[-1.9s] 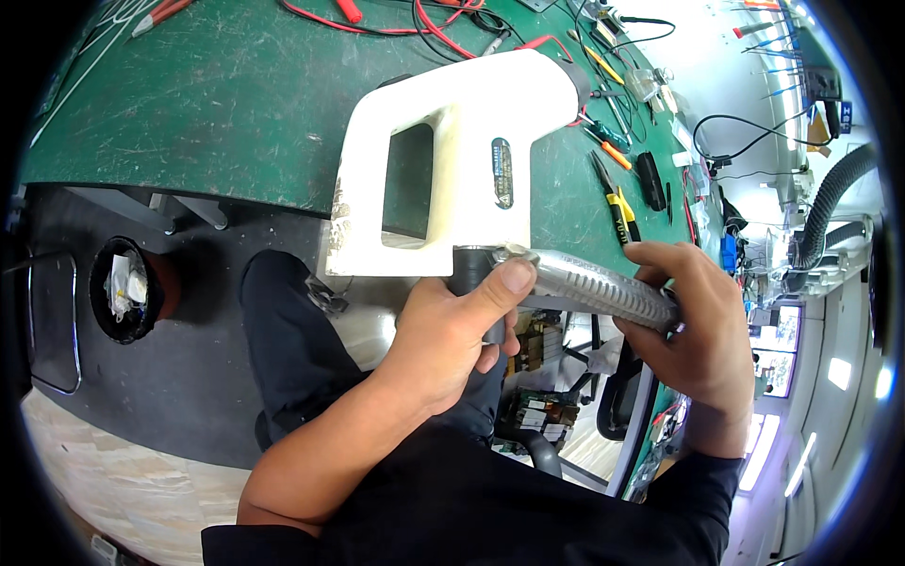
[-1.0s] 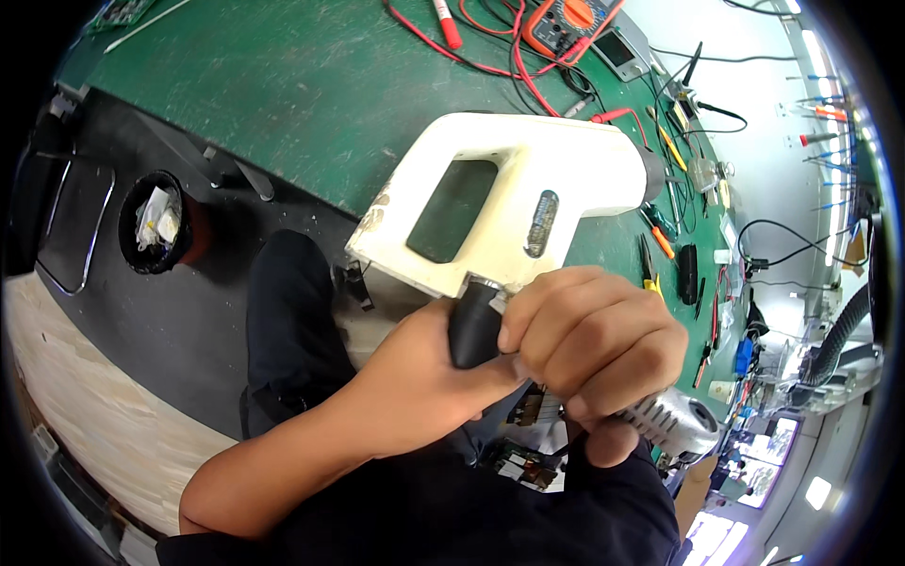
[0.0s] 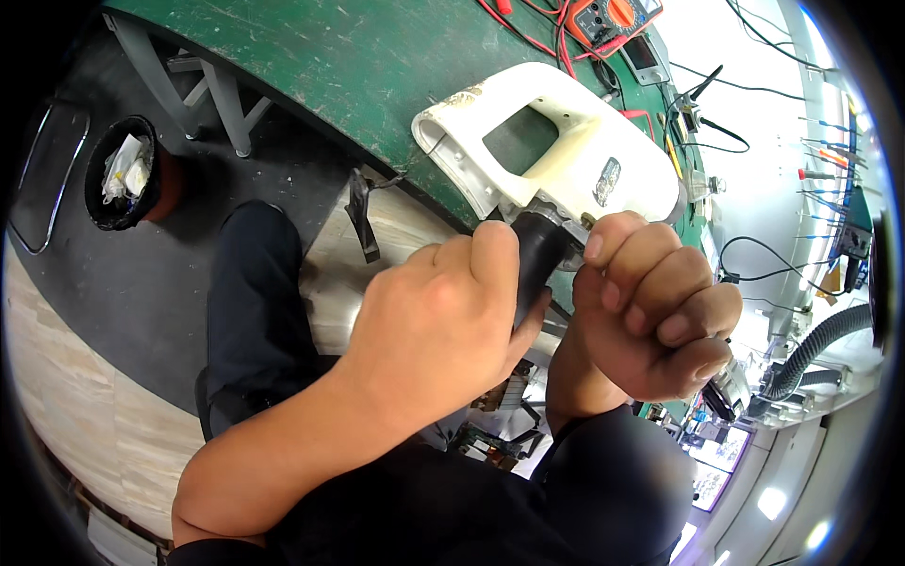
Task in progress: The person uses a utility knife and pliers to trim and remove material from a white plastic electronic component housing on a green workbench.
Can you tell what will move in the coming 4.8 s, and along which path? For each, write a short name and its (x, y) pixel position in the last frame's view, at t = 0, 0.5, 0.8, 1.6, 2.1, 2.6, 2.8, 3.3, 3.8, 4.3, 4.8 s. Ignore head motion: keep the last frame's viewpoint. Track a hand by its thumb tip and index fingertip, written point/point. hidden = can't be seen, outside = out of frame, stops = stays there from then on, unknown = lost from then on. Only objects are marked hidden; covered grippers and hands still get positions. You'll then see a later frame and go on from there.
white plastic charging plug housing: (577, 163) (582, 165) (580, 164) (582, 171) (583, 173) (582, 173) (579, 169) (567, 119) (556, 113) (553, 112) (546, 101)
silver utility knife: (665, 328) (671, 317) (671, 315) (648, 330) (635, 331) (638, 328) (630, 336) (701, 256) (707, 191) (694, 205) (703, 200)
left hand: (528, 296)/(492, 268) (524, 299)/(494, 252) (520, 299)/(486, 254) (523, 294)/(483, 247) (522, 302)/(483, 251) (511, 305)/(478, 248) (515, 299)/(480, 245) (477, 205)/(507, 125) (475, 164)/(510, 100) (490, 160)/(491, 99) (499, 158)/(496, 99)
right hand: (729, 380)/(671, 334) (750, 326)/(685, 324) (750, 322)/(691, 320) (708, 366)/(669, 350) (701, 378)/(662, 362) (698, 381)/(661, 360) (657, 411)/(636, 372) (691, 280)/(660, 227) (744, 163)/(695, 160) (742, 173)/(694, 149) (689, 104)/(651, 118)

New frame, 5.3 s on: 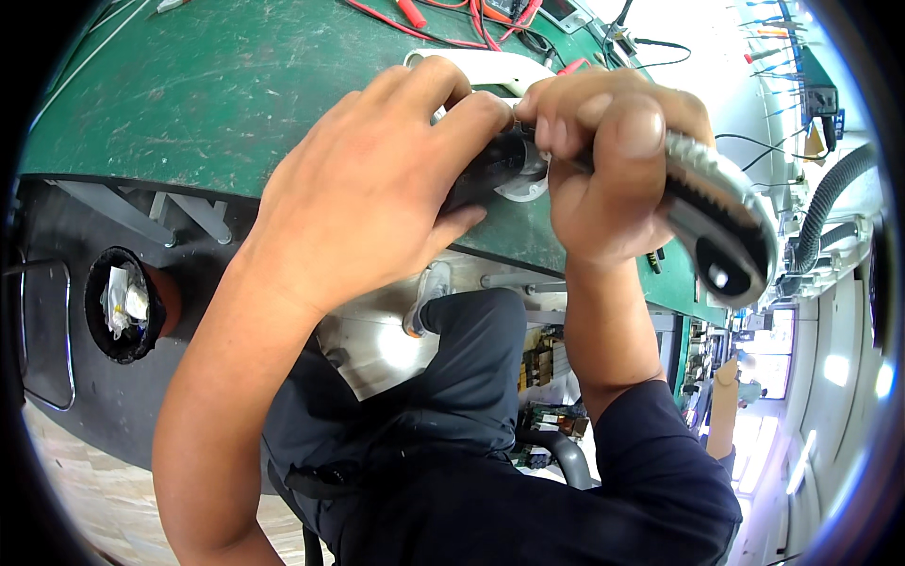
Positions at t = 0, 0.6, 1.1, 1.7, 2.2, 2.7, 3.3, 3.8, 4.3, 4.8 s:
white plastic charging plug housing: (498, 88) (522, 120) (513, 114) stops
silver utility knife: (662, 170) (651, 96) (653, 105) (682, 171) (683, 241) (673, 270) (674, 301) (664, 310) (663, 287) (647, 277)
left hand: (465, 204)/(486, 120) (473, 217)/(466, 123) (475, 213)/(459, 126) (613, 296)/(662, 221) (649, 309)/(617, 195) (679, 288)/(594, 191) (707, 270)/(653, 204) (694, 290)/(645, 212) (676, 291)/(632, 199) (635, 287)/(587, 224)
right hand: (629, 99)/(607, 102) (713, 39)/(658, 15) (705, 60)/(657, 28) (741, 141)/(656, 75) (739, 208)/(681, 141) (743, 250)/(662, 193) (726, 272)/(675, 234) (713, 275)/(661, 269) (717, 260)/(663, 238) (727, 271)/(629, 188)

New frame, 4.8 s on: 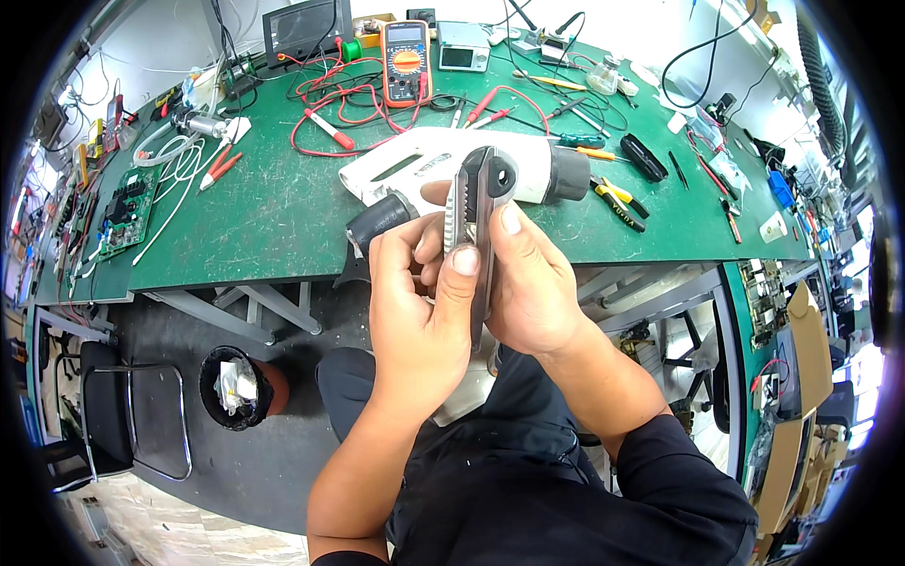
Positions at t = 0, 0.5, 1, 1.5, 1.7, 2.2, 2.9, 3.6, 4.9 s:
silver utility knife: (475, 238) (487, 225) (500, 231) (504, 228) (505, 228) (510, 228) (520, 226) (526, 221) (525, 237)
left hand: (461, 249)/(438, 225) (490, 276)/(474, 260) (480, 310)/(481, 316) (500, 322)/(492, 323) (497, 335)/(488, 334) (491, 324)/(482, 329) (487, 325)/(482, 322) (488, 333)/(483, 328) unknown
right hand: (509, 197)/(427, 192) (514, 184)/(470, 169) (510, 183)/(482, 169) (513, 182)/(487, 166) (518, 180)/(492, 161) (529, 179)/(502, 162) (544, 174)/(520, 153) (563, 162)/(529, 151) (571, 193)/(498, 176)

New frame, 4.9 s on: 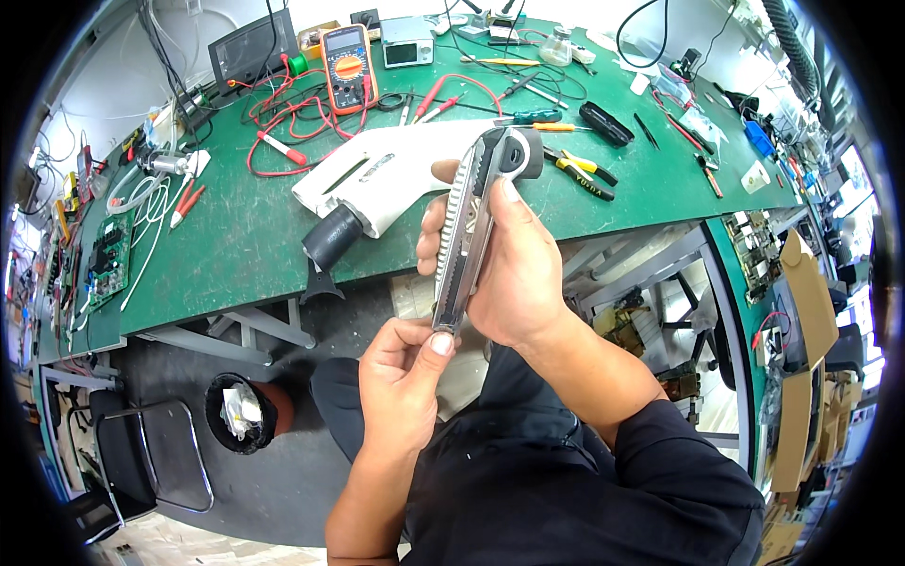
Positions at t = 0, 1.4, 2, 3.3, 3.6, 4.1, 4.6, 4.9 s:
silver utility knife: (471, 226) (478, 245) (497, 238) (535, 238) (556, 238) (589, 236) (593, 232) (603, 236)
right hand: (511, 174)/(435, 169) (509, 203)/(452, 191) (531, 195)/(475, 186) (554, 212)/(524, 205) (576, 212)/(546, 208) (611, 218)/(579, 211) (618, 214)/(590, 205) (640, 210)/(597, 202)

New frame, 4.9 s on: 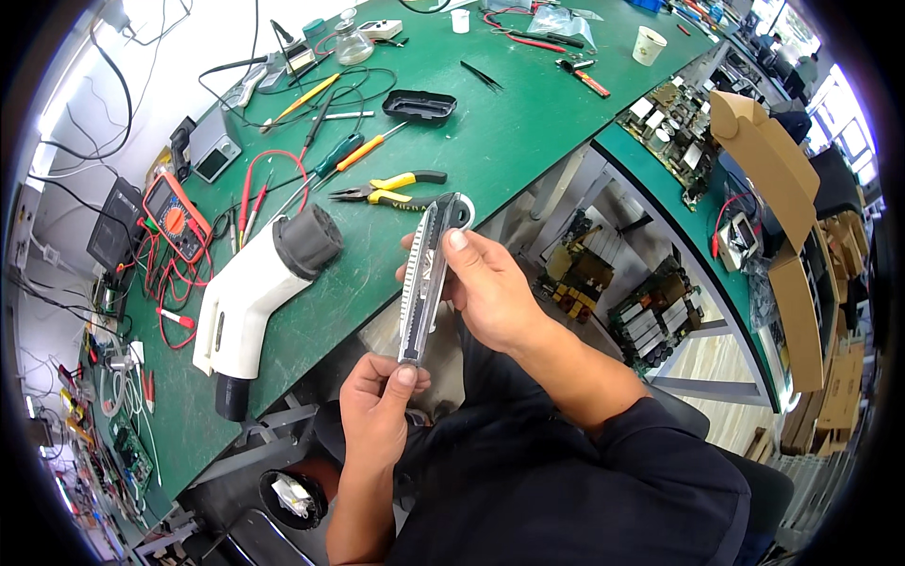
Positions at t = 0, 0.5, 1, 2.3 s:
silver utility knife: (427, 277) (423, 280) (407, 281) (522, 264)
left hand: (407, 366)/(408, 372) (407, 371)/(403, 380) (396, 373)/(394, 383) (481, 350)/(472, 356)
right hand: (451, 230)/(406, 243) (448, 225)/(402, 240) (423, 249)/(391, 251) (550, 249)/(506, 236)

